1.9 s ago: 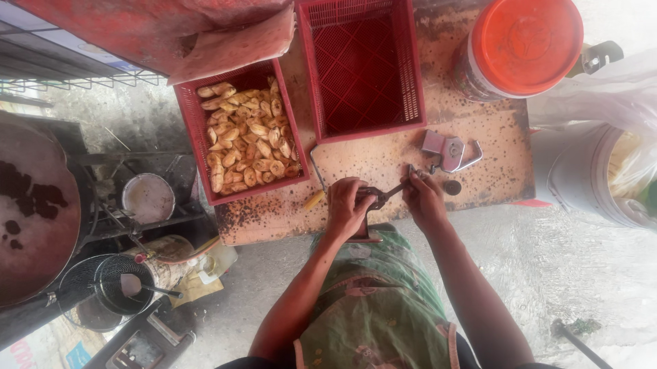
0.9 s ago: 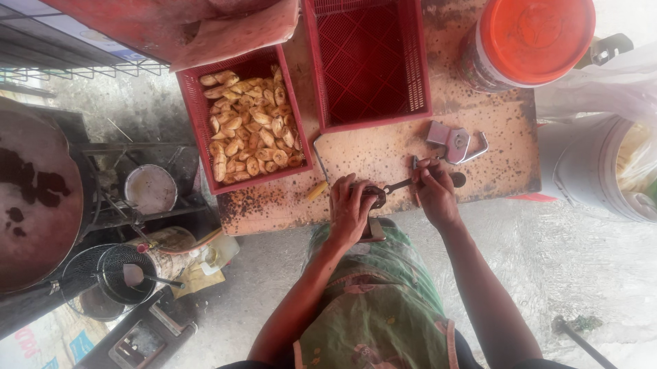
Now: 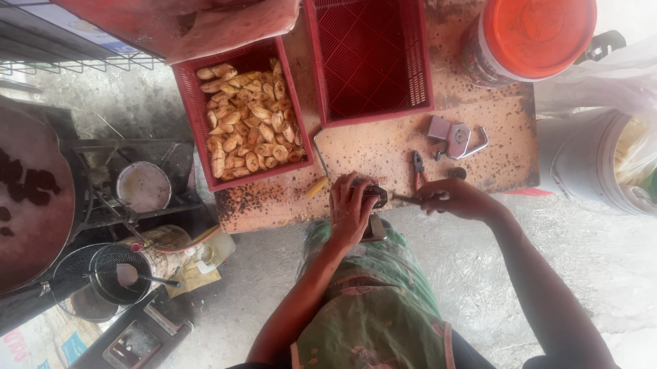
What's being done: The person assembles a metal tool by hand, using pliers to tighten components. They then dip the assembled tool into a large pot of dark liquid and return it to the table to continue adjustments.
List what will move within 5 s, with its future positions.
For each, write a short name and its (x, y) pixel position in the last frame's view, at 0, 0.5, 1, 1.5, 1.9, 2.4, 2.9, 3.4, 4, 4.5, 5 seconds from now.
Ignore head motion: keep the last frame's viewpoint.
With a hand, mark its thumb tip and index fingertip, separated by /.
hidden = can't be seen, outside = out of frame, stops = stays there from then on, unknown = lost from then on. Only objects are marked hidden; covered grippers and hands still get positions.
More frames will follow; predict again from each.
small dark wrench: (413, 200) (402, 193) (391, 211) (405, 195) (402, 201) (412, 202) (400, 206) (400, 211) (404, 195) (404, 212) (404, 193)
right hand: (424, 204)/(418, 201) (406, 192)/(409, 192) (393, 219)/(390, 218) (406, 197)/(413, 197) (403, 201)/(407, 205) (414, 203)/(418, 204) (399, 205)/(401, 212) (401, 214)/(402, 227) (403, 194)/(420, 198) (404, 212)/(405, 223) (404, 196)/(415, 198)

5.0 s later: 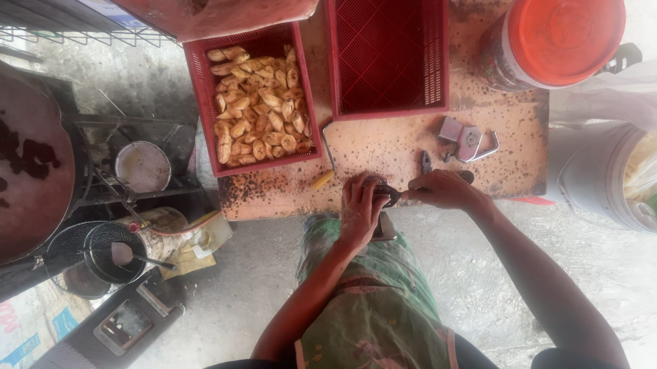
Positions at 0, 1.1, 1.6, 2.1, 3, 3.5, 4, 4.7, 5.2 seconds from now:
small dark wrench: (409, 193) (408, 206) (414, 198) (403, 211) (414, 202) (409, 198) (411, 201) (418, 198) (418, 189)
right hand: (409, 196)/(419, 198) (404, 205)/(406, 216) (414, 202)/(418, 205) (401, 210)/(398, 223) (411, 202)/(413, 209) (400, 200)/(401, 193) (402, 202)/(405, 196) (411, 201)/(415, 199) (414, 190)/(416, 192)

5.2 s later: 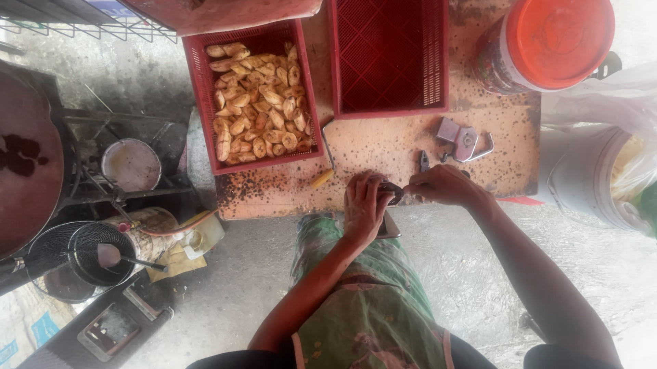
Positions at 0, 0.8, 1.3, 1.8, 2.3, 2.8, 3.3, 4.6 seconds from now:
metal pasta machine body: (386, 205) (386, 206) (385, 206) (385, 207) (384, 204) (381, 194) (371, 203) (372, 208)
small dark wrench: (415, 189) (420, 200) (422, 190) (422, 190) (421, 188) (442, 175) (416, 175) (409, 184)
left hand: (392, 196)/(381, 176) (395, 196)/(383, 174) (395, 197)/(371, 171) (393, 198)/(374, 177) (387, 196)/(373, 180) (399, 215)/(353, 181) (369, 209)/(380, 172) (374, 204)/(386, 182)
right hand: (411, 190)/(413, 191) (418, 201)/(416, 202) (420, 192)/(419, 193) (413, 193)/(417, 195) (414, 191)/(416, 190) (435, 179)/(437, 179) (412, 181)/(414, 179) (402, 193)/(413, 189)

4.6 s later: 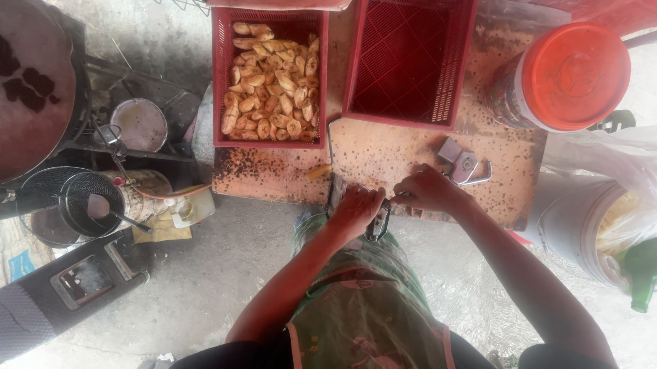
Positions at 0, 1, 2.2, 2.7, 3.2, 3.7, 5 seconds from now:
small dark wrench: (402, 196) (397, 196) (393, 214) (400, 197) (388, 190) (412, 213) (400, 194)
right hand: (393, 203)/(405, 201) (393, 207)/(396, 198) (389, 213)/(391, 208) (397, 201)/(402, 197) (390, 200)/(394, 195) (404, 217)/(406, 217) (394, 204)/(397, 196)

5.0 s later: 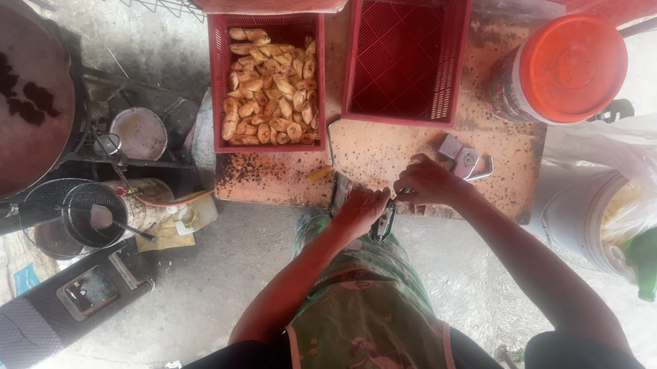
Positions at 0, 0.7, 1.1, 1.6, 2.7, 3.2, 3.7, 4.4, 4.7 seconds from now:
metal pasta machine body: (364, 211) (362, 211) (360, 210) (363, 199) (361, 192) (370, 186) (371, 197) stops
small dark wrench: (402, 193) (410, 202) (411, 207) (457, 197) (435, 174) stops
red metal side cover: (460, 155) (460, 155) (460, 155) (460, 155) (459, 153) (399, 197) (377, 187) stops
left hand: (369, 208)/(384, 190) (362, 213)/(388, 187) (356, 215)/(378, 198) (365, 210)/(349, 177) (342, 191)/(333, 179) (364, 197)/(368, 195) (369, 201)/(361, 201) (371, 206)/(362, 205) (367, 203)/(357, 191)
right hand: (396, 202)/(400, 194) (398, 205)/(403, 204) (397, 207)/(403, 204) (460, 184)/(457, 179) (444, 156)/(468, 151) (401, 202)/(419, 164) (383, 181)/(376, 147) (388, 186)/(374, 165) (386, 187)/(373, 164)

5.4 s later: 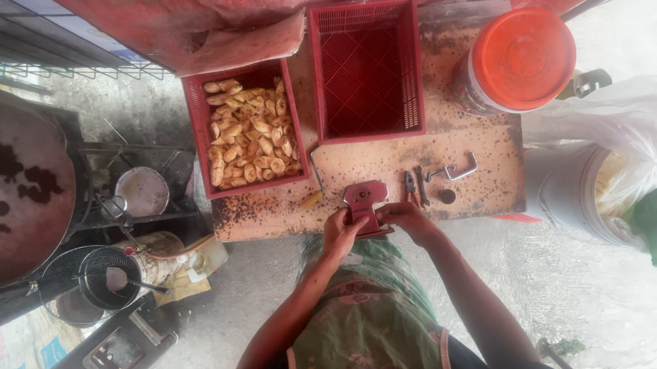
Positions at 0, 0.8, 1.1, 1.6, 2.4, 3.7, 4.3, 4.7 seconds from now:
metal pasta machine body: (366, 214) (352, 215) (348, 216) (348, 218) (347, 218) (354, 219) stops
red metal side cover: (365, 201) (351, 203) (346, 203) (346, 203) (345, 206) (358, 203) stops
orange-handled pliers: (410, 189) (422, 184) (422, 191) (459, 211) (457, 201) (441, 204) (449, 201) (448, 198)
left hand: (366, 218)/(358, 218) (364, 223)/(346, 208) (358, 231)/(331, 205) (356, 211)/(315, 184) (352, 218)/(317, 191) (359, 216)/(358, 186) (353, 215)/(350, 188) (355, 216)/(352, 190)
right hand: (381, 217)/(375, 216) (393, 197)/(407, 185) (387, 206)/(393, 195) (383, 243)/(377, 224) (398, 225)/(398, 206) (386, 231)/(389, 236) (374, 222)/(376, 228) (373, 220)/(372, 227)

